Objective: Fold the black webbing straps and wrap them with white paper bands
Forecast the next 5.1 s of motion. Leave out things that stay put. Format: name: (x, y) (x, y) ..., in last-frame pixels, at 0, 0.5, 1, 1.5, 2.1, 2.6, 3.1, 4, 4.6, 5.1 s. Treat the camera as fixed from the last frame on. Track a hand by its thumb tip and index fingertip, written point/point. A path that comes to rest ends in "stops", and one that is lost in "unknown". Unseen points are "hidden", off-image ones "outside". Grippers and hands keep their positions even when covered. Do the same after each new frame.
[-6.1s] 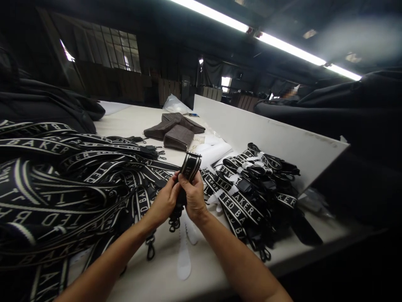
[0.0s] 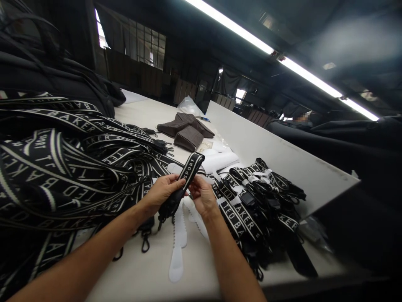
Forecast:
black lettered webbing strap: (182, 183) (178, 178) (175, 176) (174, 190) (177, 195) (174, 198) (176, 213) (178, 217) (177, 210) (174, 208)
white paper band: (190, 180) (189, 175) (180, 179) (178, 179) (181, 180) stops
left hand: (190, 180)/(188, 181) (185, 177)/(184, 179) (179, 179)/(178, 180) (179, 192)/(182, 184) (180, 186)/(179, 186) (177, 181)/(177, 184) (177, 184)/(177, 190) (176, 189)/(179, 194) (180, 178)/(178, 183) (179, 180)/(178, 185)
right hand: (194, 175)/(195, 175) (190, 175)/(187, 175) (179, 185)/(178, 184) (180, 183)/(180, 186) (182, 183)/(184, 187) (181, 183)/(182, 187) (179, 187)/(182, 192) (181, 189)/(181, 190) (181, 181)/(182, 182) (183, 178)/(182, 190)

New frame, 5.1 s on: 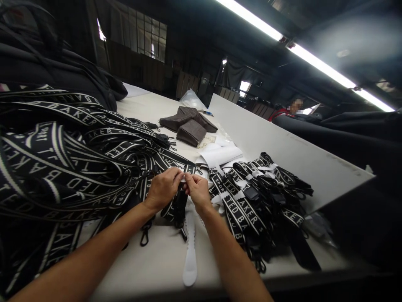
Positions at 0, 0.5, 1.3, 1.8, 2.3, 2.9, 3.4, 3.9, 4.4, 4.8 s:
black lettered webbing strap: (177, 201) (177, 186) (254, 137) (264, 166) (276, 171) stops
white paper band: (183, 177) (179, 174) (262, 154) hidden hidden hidden hidden hidden hidden hidden
black lettered webbing strap: hidden hidden (178, 158) (178, 158) (173, 158) (158, 177) (202, 193) (191, 225) (174, 206) (153, 167)
white serrated paper band: hidden hidden hidden hidden hidden hidden hidden (282, 240) (194, 179) (197, 230)
left hand: (182, 174)/(181, 179) (179, 165)/(175, 171) (172, 162)/(171, 164) (170, 160)/(171, 165) (163, 157)/(163, 160) (160, 189)/(183, 162) (149, 149)/(153, 147) (167, 161)/(169, 155) (151, 147)/(159, 147) (64, 120)/(92, 112)
right hand: (186, 172)/(185, 184) (185, 172)/(188, 185) (254, 144)/(256, 134) (247, 161)/(247, 166) (180, 164)/(183, 162) (222, 206)/(237, 208) unknown

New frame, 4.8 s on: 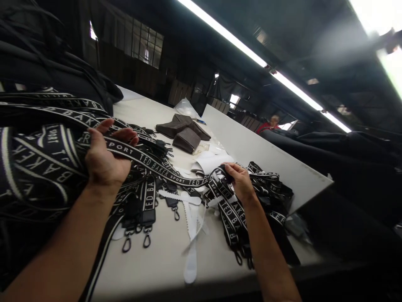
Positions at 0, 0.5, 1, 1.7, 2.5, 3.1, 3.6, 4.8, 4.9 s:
black lettered webbing strap: (162, 170) (177, 209) (187, 210) (169, 184) (212, 139) (210, 76) (201, 83) hidden hidden
white serrated paper band: (196, 231) (205, 244) (205, 244) (205, 244) hidden hidden hidden hidden hidden
left hand: (84, 125)/(110, 119) (160, 155)/(163, 159) (187, 186)/(190, 185) (136, 140)/(147, 138) (167, 153)/(177, 165) (177, 163)/(170, 146) (167, 154)/(171, 156) unknown
right hand: (225, 166)/(223, 165) (220, 167)/(216, 168) (191, 186)/(193, 190) (203, 186)/(199, 183) (216, 147)/(211, 145) (197, 104)/(197, 75) (199, 53)/(205, 52) unknown

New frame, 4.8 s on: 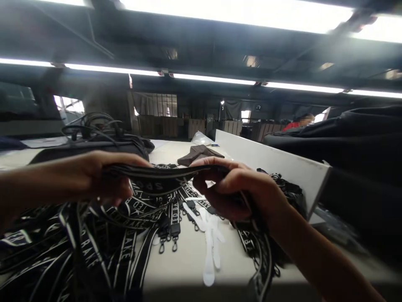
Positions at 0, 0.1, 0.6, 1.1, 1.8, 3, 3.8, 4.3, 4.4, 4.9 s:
black lettered webbing strap: (173, 176) (174, 186) (158, 200) (172, 196) (177, 199) (199, 191) (198, 193) (207, 198) (209, 199) (198, 194)
right hand: (213, 187)/(188, 170) (210, 169)/(195, 179) (187, 211)/(170, 203) (188, 216)/(179, 191) (190, 213)/(173, 227) (213, 164)/(212, 167) (204, 175)/(205, 171) (214, 182)/(210, 178) (215, 182)/(212, 179) (200, 183)/(201, 181)

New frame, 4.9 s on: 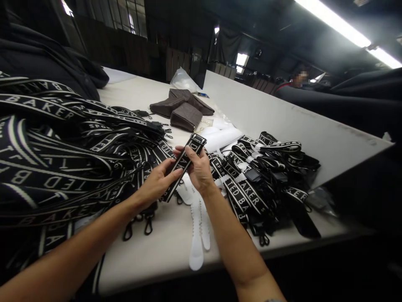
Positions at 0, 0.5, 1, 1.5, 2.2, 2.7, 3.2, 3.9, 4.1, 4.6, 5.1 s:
black lettered webbing strap: (183, 164) (190, 163) (152, 135) (157, 142) (177, 165) (173, 162) (173, 167) (172, 169) (168, 171) (165, 185) (167, 186)
white paper band: (187, 186) (187, 186) (187, 186) (203, 194) (181, 171) (182, 170) (174, 161) (172, 165) (165, 159) (172, 170) (174, 166)
left hand: (186, 169)/(185, 165) (186, 171)/(186, 161) (154, 141)/(149, 135) (156, 146)/(156, 142) (177, 164)/(175, 153) (176, 163)/(176, 159) (178, 165)/(175, 167) (180, 169)/(177, 169) (176, 167)/(173, 171) (175, 178)/(173, 182) (173, 169)/(173, 170)
right hand: (189, 147)/(190, 144) (198, 144)/(196, 143) (227, 151)/(227, 148) (201, 196)/(205, 191) (175, 157)/(182, 159) (179, 162)/(178, 166) (178, 169)/(176, 171) (173, 174)/(175, 168) (175, 179)/(172, 167) (171, 174)/(171, 177) (173, 172)/(173, 172)

